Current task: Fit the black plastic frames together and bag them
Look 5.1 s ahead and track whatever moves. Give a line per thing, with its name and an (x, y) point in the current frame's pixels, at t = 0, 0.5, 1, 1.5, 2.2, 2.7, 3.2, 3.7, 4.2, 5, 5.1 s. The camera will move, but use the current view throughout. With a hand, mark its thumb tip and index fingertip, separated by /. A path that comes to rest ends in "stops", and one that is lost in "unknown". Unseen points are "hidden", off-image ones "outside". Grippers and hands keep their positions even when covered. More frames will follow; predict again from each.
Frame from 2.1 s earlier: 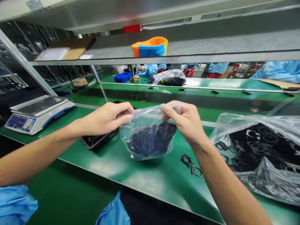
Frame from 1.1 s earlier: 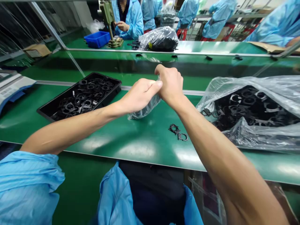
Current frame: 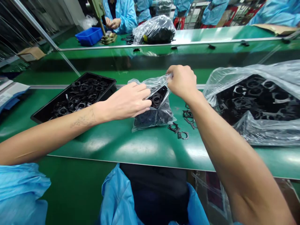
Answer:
small clear bag of black frames: (154, 105) (154, 107) (155, 107) (150, 82) (151, 91) (152, 91) (147, 88) stops
handful of black plastic frames: hidden hidden hidden hidden hidden hidden (150, 87) (141, 103) (139, 114) (133, 114) (132, 112)
black plastic ring frame with tabs: (183, 135) (183, 135) (183, 135) (183, 135) (183, 135) (183, 135) (183, 135) (183, 135) (183, 135) (170, 109) (164, 105)
left hand: (148, 106)/(141, 105) (143, 121)/(140, 120) (135, 115)/(132, 116) (131, 70)/(132, 77) (153, 98)/(154, 82) (147, 88)/(153, 86) (146, 85)/(152, 79) (140, 103)/(143, 97) (132, 117)/(140, 110) (145, 115)/(148, 116) (147, 114)/(149, 115)
right hand: (172, 77)/(167, 74) (175, 83)/(171, 80) (181, 88)/(177, 86) (172, 89)/(172, 86) (165, 88)/(163, 92) (160, 96)/(159, 92) (151, 91)/(151, 77) (146, 102)/(139, 95) (173, 119)/(167, 116) (174, 110)/(171, 114) (169, 106)/(168, 110)

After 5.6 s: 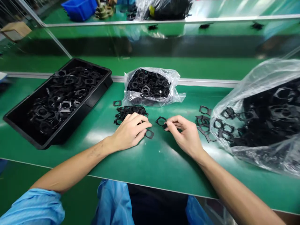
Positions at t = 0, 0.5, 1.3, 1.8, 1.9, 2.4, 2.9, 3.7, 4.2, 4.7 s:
black plastic ring frame with tabs: (162, 122) (161, 126) (157, 133) (155, 134) (155, 135) (155, 136) (156, 134) stops
left hand: (145, 129)/(151, 126) (148, 129)/(151, 129) (151, 129)/(153, 130) (150, 130)/(152, 131) (150, 130)/(151, 131) (151, 131)/(151, 132) (152, 133)/(152, 133) (153, 133)/(148, 131) (151, 131)/(149, 132) (150, 130)/(149, 130)
right hand: (166, 120)/(168, 126) (164, 123)/(167, 128) (155, 136)/(159, 131) (154, 138)/(157, 132) (154, 138)/(157, 132) (154, 138)/(157, 134) (153, 136)/(159, 136) stops

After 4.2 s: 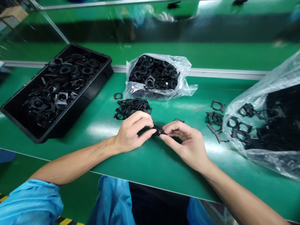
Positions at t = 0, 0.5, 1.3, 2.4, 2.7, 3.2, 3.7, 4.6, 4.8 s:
left hand: (155, 128)/(153, 129) (154, 127)/(153, 128) (155, 131)/(154, 132) (154, 127)/(157, 126) (156, 132)/(159, 128) stops
right hand: (159, 134)/(165, 135) (160, 134)/(164, 135) (161, 133)/(164, 135) (163, 133)/(161, 129) (164, 131)/(162, 129) stops

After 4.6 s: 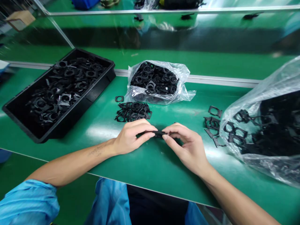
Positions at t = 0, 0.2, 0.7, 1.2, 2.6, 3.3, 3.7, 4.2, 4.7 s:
black plastic ring frame with tabs: (159, 133) (159, 133) (159, 134) (160, 134) (160, 134) (160, 134) (160, 134) (159, 138) (158, 140)
small square black plastic frame: (157, 134) (157, 134) (157, 134) (157, 134) (158, 135) (157, 135) (158, 134) (157, 138) (156, 141)
left hand: (155, 133)/(158, 132) (155, 134)/(158, 132) (155, 134)/(158, 133) (155, 134)/(158, 133) (155, 133)/(157, 133) (157, 134)/(154, 132) (156, 132)/(153, 130) (157, 140)/(157, 136) (155, 140)/(156, 140)
right hand: (163, 134)/(162, 134) (163, 133)/(162, 134) (164, 133)/(162, 135) (164, 134)/(162, 134) (162, 134)/(162, 134) (162, 135)/(164, 133) (163, 136)/(163, 133) (162, 136)/(158, 137) (160, 138)/(156, 140)

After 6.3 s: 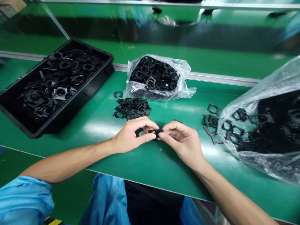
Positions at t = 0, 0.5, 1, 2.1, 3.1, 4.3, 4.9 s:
left hand: (156, 134)/(157, 131) (155, 131)/(153, 132) (155, 129)/(150, 134) (155, 129)/(149, 136) (155, 130)/(149, 136) (157, 131)/(154, 130) (157, 131)/(155, 129)

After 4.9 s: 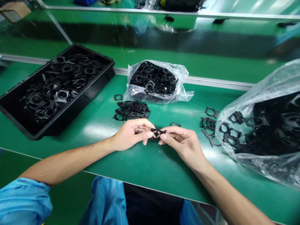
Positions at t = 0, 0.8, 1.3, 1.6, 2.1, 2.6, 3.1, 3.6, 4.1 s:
left hand: (156, 133)/(154, 131) (155, 131)/(150, 132) (156, 131)/(153, 135) (156, 131)/(150, 136) (156, 135)/(151, 138) (156, 137)/(153, 138) (157, 138)/(152, 138) stops
right hand: (160, 135)/(159, 135) (160, 132)/(159, 132) (157, 134)/(160, 143) (158, 133)/(159, 139) (159, 136)/(158, 137) (159, 135)/(157, 144) stops

